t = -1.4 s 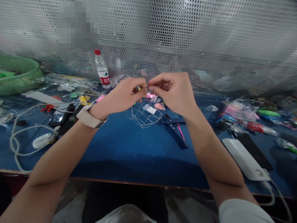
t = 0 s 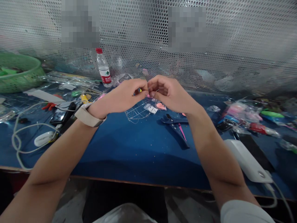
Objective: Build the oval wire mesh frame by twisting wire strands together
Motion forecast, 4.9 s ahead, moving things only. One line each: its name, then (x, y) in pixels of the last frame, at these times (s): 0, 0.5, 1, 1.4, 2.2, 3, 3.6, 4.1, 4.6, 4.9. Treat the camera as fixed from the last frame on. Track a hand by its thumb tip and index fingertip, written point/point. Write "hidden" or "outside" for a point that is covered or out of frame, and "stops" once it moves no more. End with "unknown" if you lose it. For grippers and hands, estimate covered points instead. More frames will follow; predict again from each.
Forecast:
oval wire mesh frame: (140, 108) (139, 109) (138, 107) (138, 107) (142, 108) (145, 113) (145, 113) (147, 112) (146, 112) (145, 110)
right hand: (148, 95)/(147, 90) (149, 94)/(146, 91) (147, 96)/(147, 89) (145, 95)/(148, 89) (145, 94)/(146, 88) (145, 94)/(149, 95) (148, 103)/(147, 101) (146, 100)/(147, 102) (148, 96)/(149, 99) (146, 94)/(148, 97)

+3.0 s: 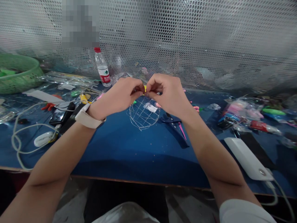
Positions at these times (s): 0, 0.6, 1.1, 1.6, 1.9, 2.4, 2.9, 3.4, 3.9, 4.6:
left hand: (142, 93)/(141, 97) (143, 96)/(145, 100) (144, 96)/(146, 100) (143, 93)/(144, 98) (140, 90)/(142, 94) (140, 91)/(140, 95) (140, 92)/(141, 94) (139, 96)/(134, 102) (138, 95)/(136, 99) (141, 94)/(138, 96)
right hand: (144, 93)/(147, 94) (147, 102)/(146, 100) (145, 99)/(146, 101) (147, 95)/(149, 98) (145, 93)/(147, 96) (144, 94)/(147, 98) (144, 92)/(146, 97) (142, 95)/(143, 98) (143, 94)/(143, 97) (145, 89)/(145, 93)

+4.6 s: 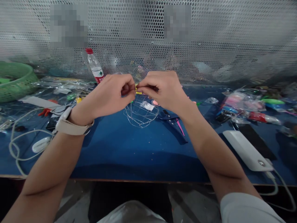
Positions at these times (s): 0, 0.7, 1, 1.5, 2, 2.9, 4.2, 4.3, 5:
oval wire mesh frame: (141, 110) (137, 108) (138, 108) (138, 108) (138, 107) (140, 101) (141, 99) (141, 99) (141, 94)
left hand: (133, 93)/(130, 96) (131, 92)/(129, 95) (130, 94)/(128, 97) (131, 92)/(125, 96) (132, 92)/(125, 96) (134, 84)/(129, 92) (136, 82)/(130, 94) (136, 80)/(130, 94) (142, 79)/(138, 92)
right hand: (137, 87)/(138, 92) (138, 84)/(137, 91) (135, 83)/(140, 91) (134, 83)/(140, 91) (136, 83)/(142, 92) (139, 85)/(139, 82) (143, 76)/(137, 79) (144, 76)/(136, 78) (141, 62)/(149, 86)

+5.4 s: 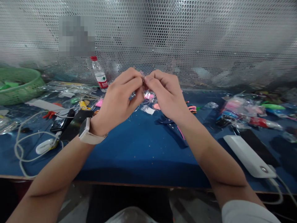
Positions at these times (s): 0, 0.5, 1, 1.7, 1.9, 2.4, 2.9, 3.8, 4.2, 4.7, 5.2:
oval wire mesh frame: (142, 99) (140, 103) (139, 115) (135, 112) (133, 112) (131, 113) (131, 112) (132, 114) (132, 113) (132, 112) (128, 113)
left hand: (142, 86)/(141, 96) (134, 87)/(136, 79) (121, 116)/(122, 114) (126, 116)/(127, 116) (127, 115)/(126, 116) (123, 112)/(123, 116) (121, 112)/(122, 113) (121, 114)/(123, 115) (122, 113)/(123, 113) (121, 113)/(123, 113) (120, 112)/(125, 113)
right hand: (142, 73)/(151, 93) (148, 75)/(151, 88) (138, 99)/(140, 105) (137, 96)/(140, 103) (136, 96)/(138, 103) (137, 99)/(140, 106) (136, 99)/(141, 106) (136, 101)/(140, 106) (137, 102)/(140, 106) (139, 98)/(142, 98) (134, 116)/(130, 111)

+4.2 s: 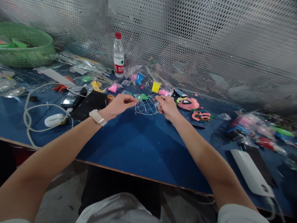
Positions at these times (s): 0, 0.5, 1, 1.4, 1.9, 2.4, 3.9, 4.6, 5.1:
oval wire mesh frame: (147, 106) (148, 105) (147, 105) (148, 107) (149, 111) (151, 113) (146, 113) stops
left hand: (137, 104)/(138, 104) (137, 103)/(138, 104) (140, 102)/(143, 104) (139, 107)/(145, 108) (142, 110)/(147, 111) (143, 110)/(148, 112) (144, 103)/(139, 100) (141, 100)/(141, 100) (140, 100)/(141, 101)
right hand: (154, 95)/(156, 100) (159, 91)/(161, 92) (152, 109)/(149, 104) (154, 117)/(154, 112) (156, 115)/(159, 115) (153, 113)/(156, 117) (147, 103)/(148, 106) (143, 103)/(145, 107) (143, 105)/(146, 108)

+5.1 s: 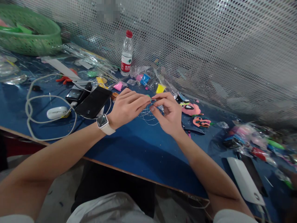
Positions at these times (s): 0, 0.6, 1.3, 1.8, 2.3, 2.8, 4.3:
right hand: (151, 106)/(153, 110) (152, 106)/(154, 111) (155, 108)/(153, 109) (156, 103)/(154, 106) (157, 101)/(155, 104) (158, 101)/(156, 104) (151, 107)/(152, 105)

